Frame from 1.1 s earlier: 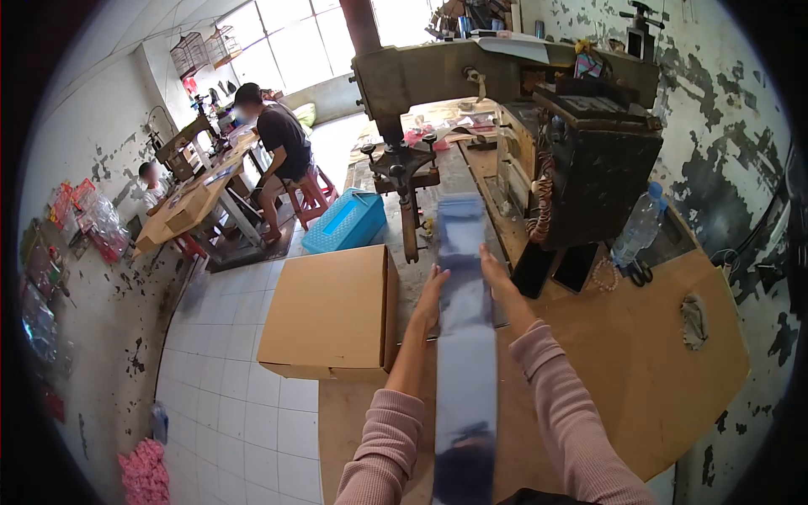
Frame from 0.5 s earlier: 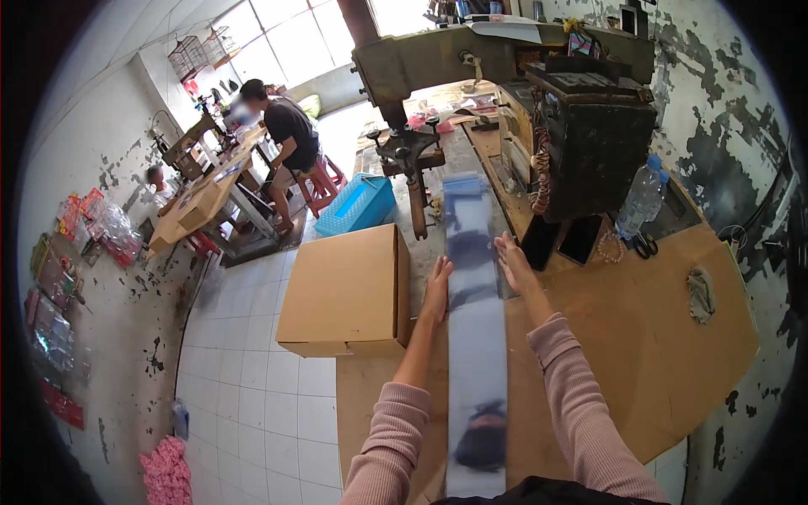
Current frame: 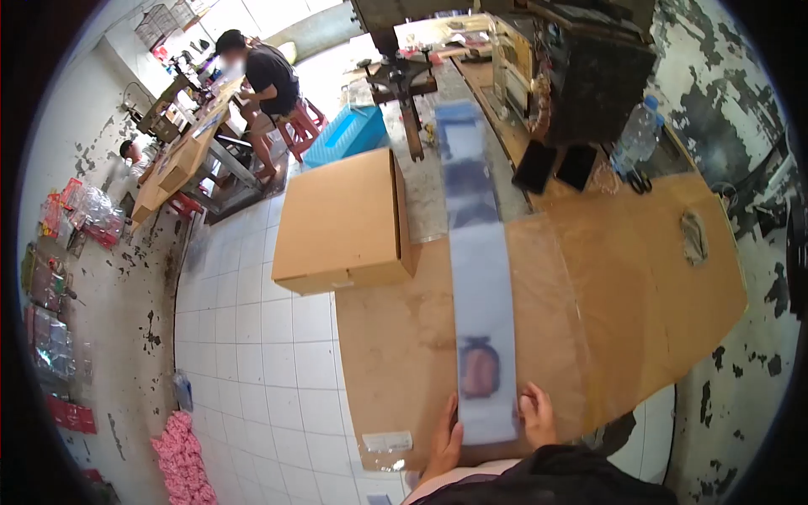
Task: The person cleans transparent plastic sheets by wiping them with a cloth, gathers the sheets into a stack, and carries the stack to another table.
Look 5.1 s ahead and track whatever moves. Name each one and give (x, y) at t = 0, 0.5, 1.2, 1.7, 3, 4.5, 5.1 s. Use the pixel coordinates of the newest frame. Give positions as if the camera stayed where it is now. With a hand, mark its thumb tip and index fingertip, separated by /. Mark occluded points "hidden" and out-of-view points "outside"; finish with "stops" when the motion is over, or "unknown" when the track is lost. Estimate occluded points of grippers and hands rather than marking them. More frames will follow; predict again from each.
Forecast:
stack of long transparent plastic sheets: (478, 252) (476, 282) (481, 342) (535, 452) (269, 495) (196, 276) (223, 158)
left hand: (461, 417)/(451, 392) (451, 412)/(458, 395) (456, 417)/(496, 413) (475, 386)/(538, 360) (207, 489)/(197, 456) (154, 273)/(162, 254) (197, 143)/(209, 130)
right hand: (524, 392)/(529, 378) (507, 394)/(505, 390) (515, 469)/(514, 435) outside outside (252, 297)/(270, 294) (256, 189)/(270, 193)

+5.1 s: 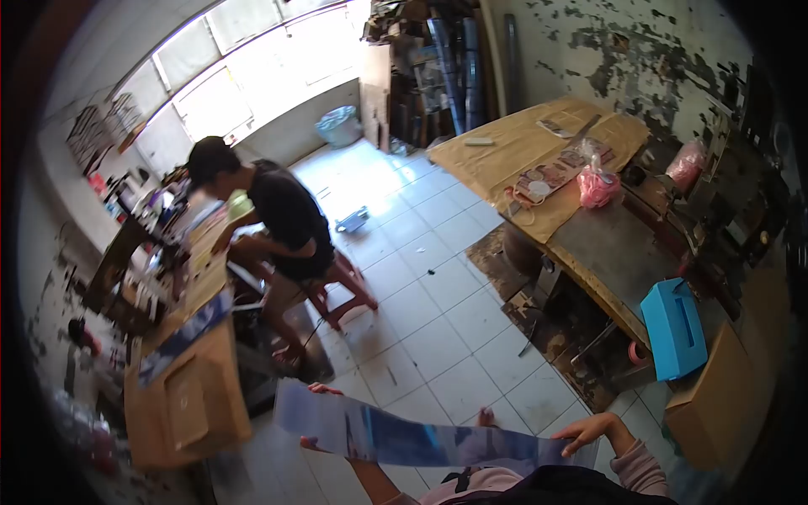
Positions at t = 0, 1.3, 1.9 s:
stack of long transparent plastic sheets: (423, 444) (537, 112) (538, 141)
left hand: (304, 431)/(309, 385) (548, 64)/(567, 67) (541, 108)/(543, 106)
right hand: (562, 455)/(548, 443) (490, 177)/(507, 185) (491, 172)/(498, 180)

